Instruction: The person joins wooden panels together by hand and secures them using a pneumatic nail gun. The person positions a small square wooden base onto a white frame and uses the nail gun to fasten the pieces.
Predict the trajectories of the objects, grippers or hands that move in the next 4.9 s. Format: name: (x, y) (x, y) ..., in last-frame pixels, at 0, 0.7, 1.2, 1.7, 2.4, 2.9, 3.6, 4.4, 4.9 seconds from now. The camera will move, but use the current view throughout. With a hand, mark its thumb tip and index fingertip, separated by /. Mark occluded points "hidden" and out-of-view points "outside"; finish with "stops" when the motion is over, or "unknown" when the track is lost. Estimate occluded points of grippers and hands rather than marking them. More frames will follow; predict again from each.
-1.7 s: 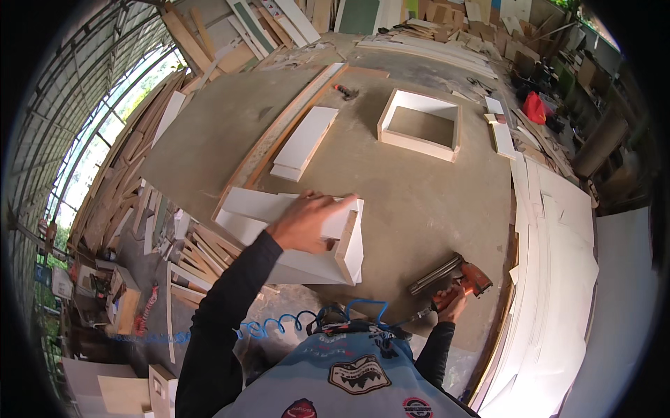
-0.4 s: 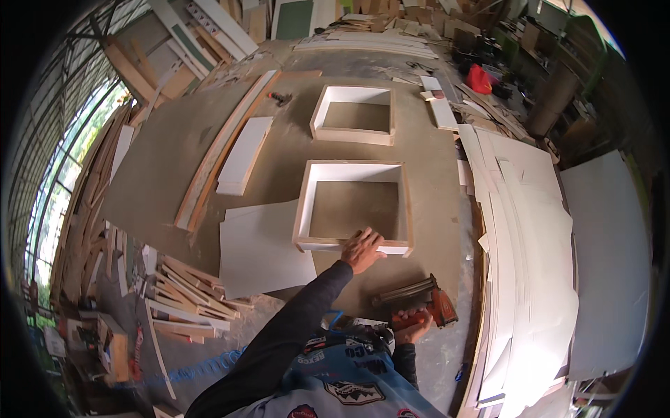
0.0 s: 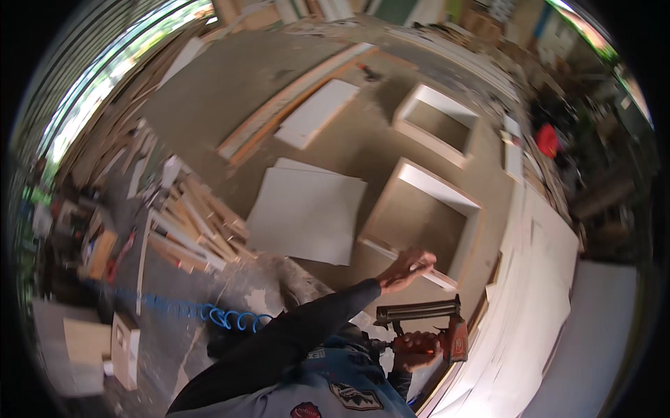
orange pneumatic nail gun: (431, 328) (256, 295) (186, 288) (148, 228) (119, 289) (84, 241) (94, 221) (82, 215) (64, 228)
blue coiled air hose: (215, 315) (172, 355) (142, 359) (126, 302) (119, 230) (89, 281) (91, 278) (78, 259) (68, 259)
left hand: (429, 273)/(431, 265) (254, 332)/(226, 307) (184, 341)/(175, 333) (138, 247)/(151, 233) (113, 287)/(118, 280) (74, 254)/(79, 256) (81, 256)/(83, 254) (84, 237)/(85, 238) (63, 239)/(62, 242)
right hand: (441, 342)/(435, 335) (272, 296)/(265, 303) (196, 290)/(197, 296) (147, 244)/(151, 240) (115, 281)/(113, 273) (83, 249)/(83, 251) (102, 212)/(100, 216) (83, 207)/(83, 211) (68, 223)/(69, 227)

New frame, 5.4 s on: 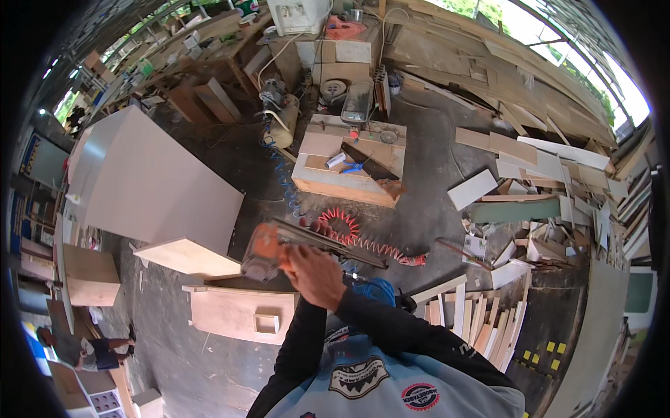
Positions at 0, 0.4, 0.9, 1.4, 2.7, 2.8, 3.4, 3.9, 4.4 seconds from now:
orange pneumatic nail gun: (288, 246) (304, 199) (366, 200) (325, 206) hidden hidden (299, 197) (306, 211) hidden
blue coiled air hose: (372, 291) (315, 228) (316, 207) (301, 191) (278, 172) (279, 169) (296, 163) (305, 168) (296, 157)
left hand: (296, 253)/(311, 243) (271, 220)/(286, 217) (292, 190)/(295, 198) (323, 171)/(319, 179) (231, 59)/(228, 55) (232, 59)/(228, 55) (261, 71)/(260, 73) (311, 48)/(312, 50) (342, 39)/(344, 38)
right hand: (289, 268)/(290, 246) (317, 209)/(314, 189) (366, 203)/(369, 200) (323, 191)/(329, 190) (304, 160)/(310, 162) (303, 159)/(309, 161) (297, 190)/(302, 194) (308, 200)/(312, 206) (298, 166)/(299, 172)

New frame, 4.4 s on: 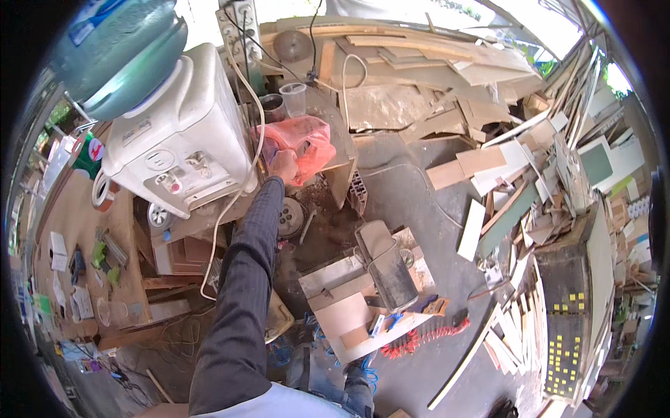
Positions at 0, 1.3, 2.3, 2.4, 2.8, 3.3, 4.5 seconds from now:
orange pneumatic nail gun: hidden outside outside outside outside outside (548, 406)
blue coiled air hose: (364, 371) (349, 385) (353, 409) outside outside outside (539, 412)
strip of nails: hidden hidden hidden hidden (294, 211) (519, 363) (558, 393)
left hand: (292, 162)/(292, 157) (285, 145)/(279, 139) (269, 130)/(268, 126) (276, 135)/(277, 134) (311, 217)/(314, 212) (523, 363)/(520, 360) (555, 395)/(558, 393)
right hand: (386, 384)/(389, 385) outside outside outside outside outside (548, 410)/(546, 407)

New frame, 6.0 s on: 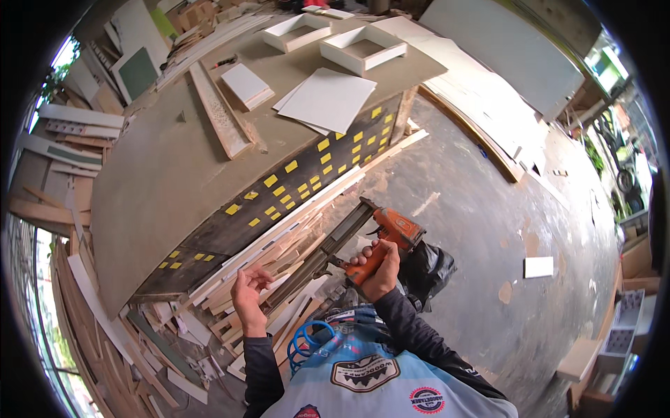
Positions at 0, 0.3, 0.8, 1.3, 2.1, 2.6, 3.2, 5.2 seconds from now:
orange pneumatic nail gun: (366, 238) (359, 172) (364, 109) (367, 77) (344, 90) (347, 91) (347, 95) (346, 103)
blue coiled air hose: (310, 340) (329, 282) (363, 197) (349, 161) (351, 154) (353, 155) (350, 160) (340, 168)
strip of nails: (268, 278) (276, 217) (294, 166) (321, 116) (321, 103) (325, 99) (325, 96) hidden
left hand: (240, 270)/(261, 266) (253, 222)/(271, 216) (265, 172)/(281, 164) (324, 115)/(322, 123) (323, 105)/(321, 110) (328, 102)/(326, 105) (329, 98)/(327, 100) (313, 136)/(317, 142)
right hand: (381, 240)/(373, 243) (374, 173)/(367, 179) (378, 109)/(372, 116) (381, 76)/(375, 82) (355, 88)/(351, 95) (360, 88)/(356, 95) (362, 92)/(358, 98) (347, 102)/(347, 109)

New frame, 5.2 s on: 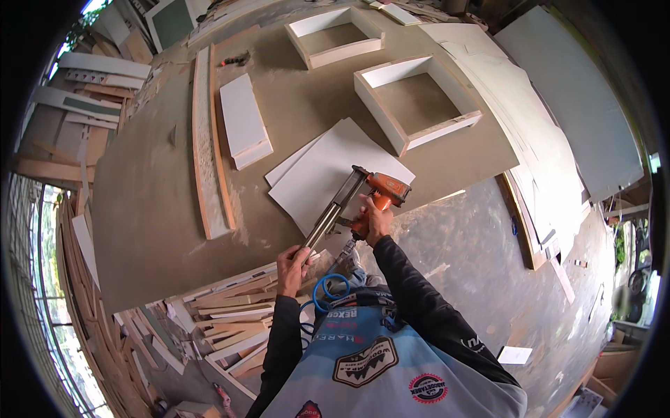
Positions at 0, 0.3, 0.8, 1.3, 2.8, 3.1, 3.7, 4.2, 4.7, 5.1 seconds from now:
orange pneumatic nail gun: (364, 199) (354, 198) (350, 195) (351, 190) (351, 195) (350, 195) (350, 193) (356, 193) (353, 194) (332, 193)
blue coiled air hose: (327, 293) (318, 288) (303, 294) (305, 282) (308, 292) (309, 293) (309, 283) (313, 282) (306, 289) (299, 303)
left hand: (305, 247)/(309, 254) (294, 244)/(295, 251) (294, 239)/(293, 248) (296, 228)/(295, 237) (293, 239)/(293, 247) (292, 237)/(292, 246) (298, 225)/(295, 236) (305, 216)/(302, 226) (272, 214)/(288, 222) (246, 211)/(268, 193)
right hand: (366, 195)/(364, 200) (356, 219)/(361, 210) (337, 230)/(329, 202) (336, 226)/(332, 194) (334, 212)/(333, 198) (336, 217)/(328, 202) (336, 210)/(333, 199) (376, 217)/(381, 215) (362, 201)/(363, 202) (338, 206)/(341, 199)

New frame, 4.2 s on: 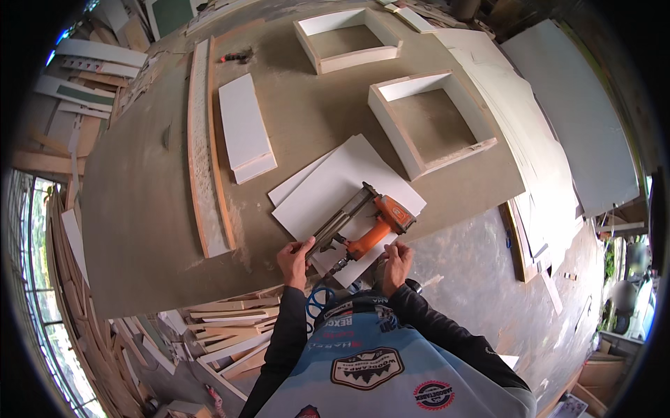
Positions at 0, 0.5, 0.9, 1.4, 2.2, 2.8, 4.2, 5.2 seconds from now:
orange pneumatic nail gun: (366, 219) (364, 221) (345, 225) (398, 226) (488, 184) (501, 174) stops
square plywood panel with one white face: (345, 196) (345, 196) (345, 196) (345, 196) (343, 210) (396, 150) (441, 113) (442, 109)
blue coiled air hose: (317, 305) (311, 313) (306, 330) (321, 322) (404, 281) (450, 243) stops
left hand: (310, 237)/(306, 247) (276, 237)/(293, 244) (250, 238)/(273, 215) (285, 254)/(285, 253) (296, 276)/(295, 280) (421, 191)/(414, 178) (407, 180)/(396, 164) (420, 180)/(421, 170)
right hand: (384, 241)/(388, 238) (370, 224)/(370, 225) (348, 233)/(350, 224) (411, 230)/(409, 229) (492, 182)/(490, 192) (465, 183)/(450, 173) (482, 147)/(481, 134) (488, 129)/(488, 126)

